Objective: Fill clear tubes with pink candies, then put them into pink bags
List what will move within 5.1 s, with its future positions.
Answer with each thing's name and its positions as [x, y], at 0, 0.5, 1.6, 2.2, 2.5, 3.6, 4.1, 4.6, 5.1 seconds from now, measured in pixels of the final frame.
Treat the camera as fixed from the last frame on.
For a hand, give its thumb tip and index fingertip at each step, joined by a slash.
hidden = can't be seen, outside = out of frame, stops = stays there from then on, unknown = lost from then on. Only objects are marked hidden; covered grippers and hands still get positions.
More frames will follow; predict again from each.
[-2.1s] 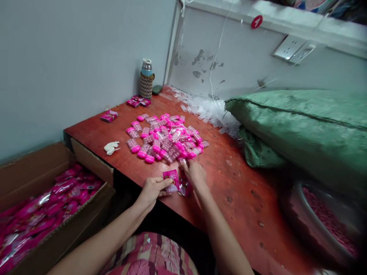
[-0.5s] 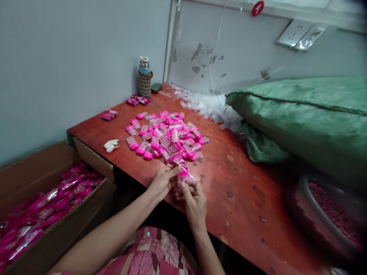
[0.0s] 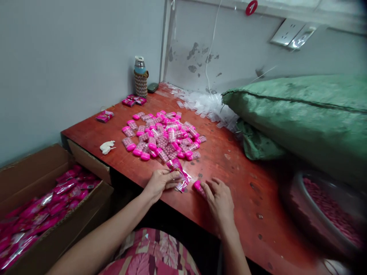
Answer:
pink printed bag: [175, 167] [184, 182] [185, 169] [188, 166] [189, 169] hidden hidden hidden hidden
pink-capped candy tube: [200, 188] hidden [191, 184] [191, 182] [190, 178] hidden hidden hidden hidden
left hand: [180, 173]/[180, 174] [187, 188]/[186, 194] [182, 165]/[182, 166] [193, 173]/[191, 178] [193, 176]/[191, 181] [109, 148]/[106, 144] [165, 173]/[169, 163] [183, 180]/[189, 175] [186, 179]/[186, 184]
right hand: [202, 182]/[204, 180] [186, 174]/[186, 169] [191, 188]/[186, 192] [190, 186]/[186, 190] [191, 186]/[186, 187] [185, 183]/[184, 184] [202, 184]/[200, 187] [197, 181]/[198, 178] [195, 169]/[192, 166]

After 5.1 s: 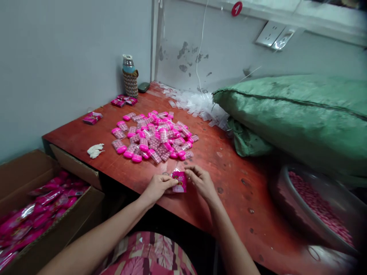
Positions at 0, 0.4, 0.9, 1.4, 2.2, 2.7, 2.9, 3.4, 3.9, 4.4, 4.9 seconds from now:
pink printed bag: [178, 181] [169, 175] [174, 171] [181, 168] [185, 164] [183, 173] [125, 157] hidden hidden hidden hidden
pink-capped candy tube: [186, 155] [187, 157] [194, 177] [188, 182] [187, 179] [186, 178] [131, 160] hidden hidden hidden hidden
pink printed bag: hidden hidden hidden hidden hidden hidden [177, 179] [178, 179] [183, 178] [173, 179] [164, 172]
left hand: [179, 180]/[179, 185] [170, 173]/[169, 177] [173, 165]/[173, 169] [181, 165]/[179, 169] [190, 172]/[189, 177] [190, 182]/[189, 189] [133, 168]/[144, 166] [178, 182]/[182, 177] [183, 183]/[184, 173] [174, 179]/[173, 183] [162, 170]/[165, 172]
right hand: [187, 169]/[185, 166] [192, 161]/[190, 156] [201, 182]/[195, 185] [192, 188]/[187, 189] [192, 187]/[189, 185] [191, 183]/[191, 185] [192, 181]/[188, 184] [197, 182]/[193, 187] [190, 178]/[192, 173] [188, 164]/[186, 162] [191, 161]/[187, 154]

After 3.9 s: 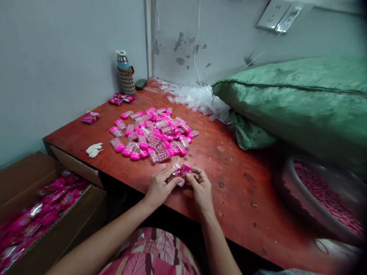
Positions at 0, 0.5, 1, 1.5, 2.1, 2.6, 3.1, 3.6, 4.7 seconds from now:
pink printed bag: [181, 174] [171, 175] [162, 169] [162, 167] [169, 161] [175, 159] [174, 165] stops
pink-capped candy tube: hidden hidden [188, 154] [188, 156] [174, 176] [178, 174] [175, 179] [174, 179] [172, 172]
left hand: [181, 179]/[182, 169] [172, 175]/[171, 180] [160, 167]/[162, 168] [160, 163]/[160, 162] [170, 160]/[169, 165] [178, 167]/[177, 173] [179, 172]/[179, 180] [179, 170]/[178, 176] [175, 167]/[176, 174]
right hand: [188, 174]/[190, 169] [186, 160]/[184, 158] [191, 157]/[186, 150] [190, 158]/[187, 158] [174, 179]/[172, 182] [176, 179]/[174, 182] [177, 179]/[173, 185] [175, 181]/[171, 186] [177, 182]/[172, 180]

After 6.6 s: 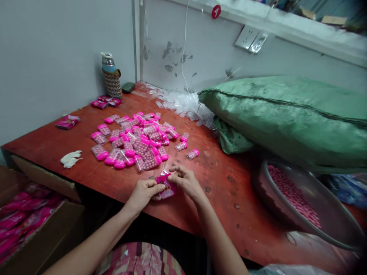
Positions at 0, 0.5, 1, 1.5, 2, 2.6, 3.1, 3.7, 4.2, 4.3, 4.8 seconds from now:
pink printed bag: [165, 183] [146, 178] [143, 180] [150, 172] [159, 171] [162, 166] [165, 170] [161, 174] stops
pink-capped candy tube: [193, 154] [193, 154] [193, 155] [184, 170] [167, 186] [166, 184] [165, 188] [164, 191] stops
left hand: [165, 186]/[163, 191] [146, 178]/[147, 181] [147, 176]/[144, 181] [153, 169]/[152, 171] [156, 168]/[156, 169] [166, 174]/[166, 178] [169, 178]/[168, 184] [165, 180]/[164, 188] [163, 177]/[163, 185] [164, 178]/[163, 185] [163, 181]/[163, 190]
right hand: [169, 177]/[170, 172] [166, 172]/[170, 167] [191, 156]/[195, 157] [186, 172]/[183, 173] [170, 188]/[168, 184] [167, 189]/[167, 184] [169, 187]/[167, 189] [164, 190]/[166, 189] [165, 189]/[166, 188] [165, 189]/[167, 187] [164, 191]/[165, 191]

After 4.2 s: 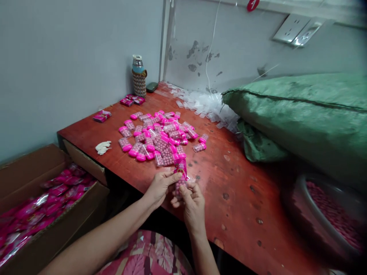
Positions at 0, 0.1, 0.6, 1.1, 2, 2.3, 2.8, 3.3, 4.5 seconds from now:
pink printed bag: [181, 170] [182, 170] [181, 173] [184, 170] [184, 171] [179, 171] [176, 176] [99, 165] hidden
pink-capped candy tube: [181, 186] [182, 186] [181, 186] [182, 180] [183, 180] [178, 180] [177, 183] [105, 169] hidden
crumpled white cloth: [103, 147] [103, 147] [103, 147] [103, 147] [103, 147] [103, 147] [103, 147] [103, 147] [127, 164]
left hand: [182, 174]/[181, 182] [182, 175]/[181, 182] [181, 178]/[181, 187] [176, 176]/[180, 178] [176, 187]/[178, 192] [173, 178]/[175, 183] [180, 183]/[180, 189] [102, 174]/[122, 168] [149, 174]/[152, 163]
right hand: [183, 186]/[183, 186] [182, 186]/[184, 185] [181, 188]/[182, 188] [186, 184]/[185, 185] [185, 185]/[185, 186] [182, 185]/[180, 184] [180, 189]/[181, 188] [177, 187]/[178, 186] [199, 190]/[195, 193]

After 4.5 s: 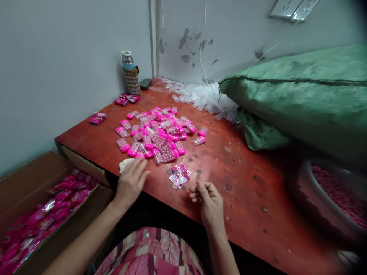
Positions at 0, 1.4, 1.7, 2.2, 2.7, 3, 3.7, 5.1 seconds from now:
pink printed bag: [179, 175] [165, 173] [161, 170] [177, 169] [173, 164] [178, 163] [184, 163] hidden
pink-capped candy tube: hidden hidden [187, 161] [191, 162] [197, 169] [187, 180] [187, 179] hidden
left hand: [149, 173]/[151, 161] [168, 176]/[168, 180] [165, 171]/[165, 172] [180, 172]/[181, 173] [174, 164]/[173, 168] [176, 164]/[176, 165] [187, 170]/[188, 175] [179, 181]/[183, 170]
right hand: [200, 184]/[196, 188] [187, 151]/[176, 145] [190, 164]/[191, 157] [182, 167]/[184, 166] [192, 172]/[189, 172] [186, 185]/[183, 188] [184, 184]/[184, 187] [195, 179]/[192, 183]

